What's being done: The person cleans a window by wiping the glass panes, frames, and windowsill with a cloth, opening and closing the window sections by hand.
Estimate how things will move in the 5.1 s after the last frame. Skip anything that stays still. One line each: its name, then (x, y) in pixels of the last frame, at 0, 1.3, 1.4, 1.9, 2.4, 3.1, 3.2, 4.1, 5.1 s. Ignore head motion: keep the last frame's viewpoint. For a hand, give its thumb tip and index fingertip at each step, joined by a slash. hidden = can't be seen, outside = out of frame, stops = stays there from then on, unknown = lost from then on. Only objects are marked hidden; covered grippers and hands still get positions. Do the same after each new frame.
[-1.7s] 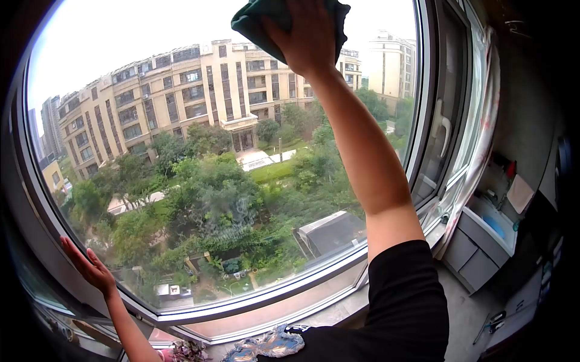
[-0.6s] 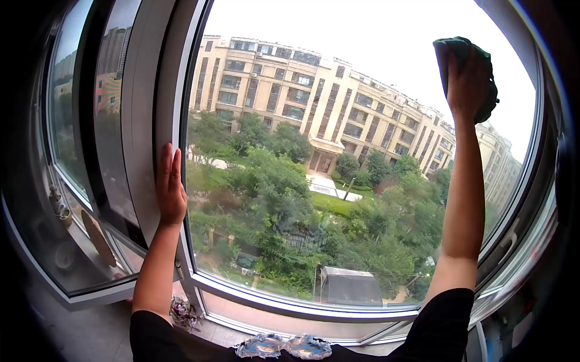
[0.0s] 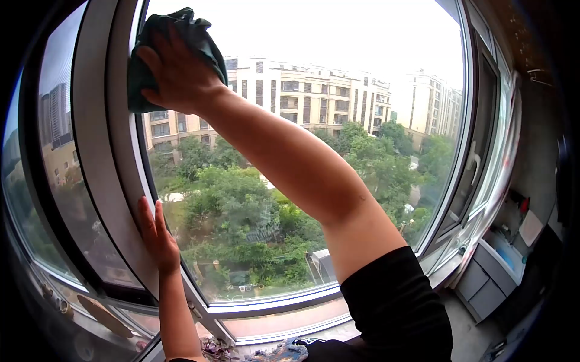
teal cleaning cloth: (176, 59) (465, 93) (463, 92) (394, 58) (187, 114) (408, 62) (427, 68) (395, 6) (193, 214)
left hand: (157, 222)/(156, 200) (160, 220)/(153, 199) (163, 220)/(155, 199) (170, 218)/(157, 197) (242, 212)/(220, 184) (248, 206)/(223, 180) (277, 204)/(251, 176) (323, 207)/(320, 183) (219, 276)/(205, 256)
right hand: (144, 92)/(143, 51) (459, 91)/(464, 81) (458, 89)/(462, 78) (374, 53)/(387, 34) (163, 145)/(158, 104) (400, 62)/(412, 42) (419, 67)/(428, 51) outside (198, 243)/(173, 220)

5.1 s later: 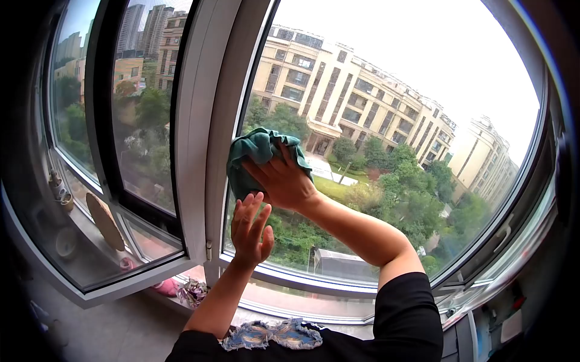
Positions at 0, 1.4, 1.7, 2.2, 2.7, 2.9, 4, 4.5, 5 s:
teal cleaning cloth: (266, 160) (498, 167) (417, 148) (271, 168) (250, 213) (244, 248) (371, 294) (415, 293) (448, 265)
left hand: (267, 227)/(266, 203) (359, 232)/(357, 209) (344, 237)/(349, 217) (225, 250)/(219, 230) (206, 252)/(202, 234) (205, 253)/(200, 236) (354, 262)/(363, 252) (363, 266)/(371, 258) (331, 231)/(338, 214)
right hand: (254, 189)/(244, 157) (491, 158)/(499, 151) (395, 154)/(414, 129) (252, 164)/(253, 138) (236, 231)/(230, 216) (233, 263)/(227, 253) (368, 300)/(364, 294) (410, 300)/(413, 294) (451, 264)/(462, 258)

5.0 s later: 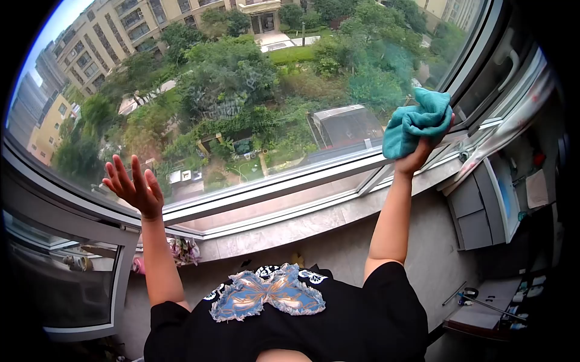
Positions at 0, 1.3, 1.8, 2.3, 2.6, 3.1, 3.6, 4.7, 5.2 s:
teal cleaning cloth: (417, 123) (388, 8) (382, 4) (52, 138) (61, 131) outside (334, 118) (191, 126) (194, 148)
left hand: (147, 167)/(132, 148) (108, 173)/(95, 152) (102, 177)/(95, 155) (95, 186)/(85, 167) (92, 184)/(76, 174) (88, 182)/(76, 166) (92, 182)/(80, 161) (92, 179)/(84, 159) (95, 177)/(88, 156)
right hand: (420, 123)/(442, 107) (399, 28)/(427, 11) outside (55, 162)/(39, 153) (70, 147)/(49, 135) (406, 12)/outside (319, 107)/(354, 99) (174, 170)/(166, 154) (191, 175)/(174, 165)

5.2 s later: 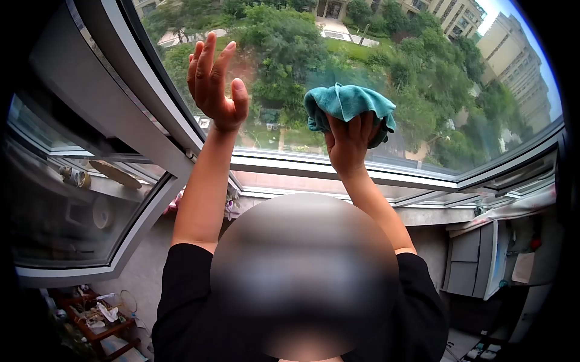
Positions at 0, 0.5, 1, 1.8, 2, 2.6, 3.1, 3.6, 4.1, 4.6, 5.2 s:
teal cleaning cloth: (350, 109) (354, 117) (279, 138) (452, 164) (396, 135) hidden (485, 172) (434, 179) (313, 163) (225, 161) (250, 193)
left hand: (237, 77)/(236, 43) (245, 81)/(243, 45) (243, 80)/(235, 44) (252, 75)/(227, 38) (252, 75)/(232, 36) (239, 71)/(222, 40) (245, 71)/(220, 38) (244, 74)/(229, 39) (169, 123)/(149, 92) (143, 212)/(131, 197) (191, 197)/(195, 185)
right hand: (325, 132)/(320, 114) (330, 127)/(334, 105) (273, 151)/(260, 139) (456, 164)/(460, 171) (371, 136)/(397, 127) unknown

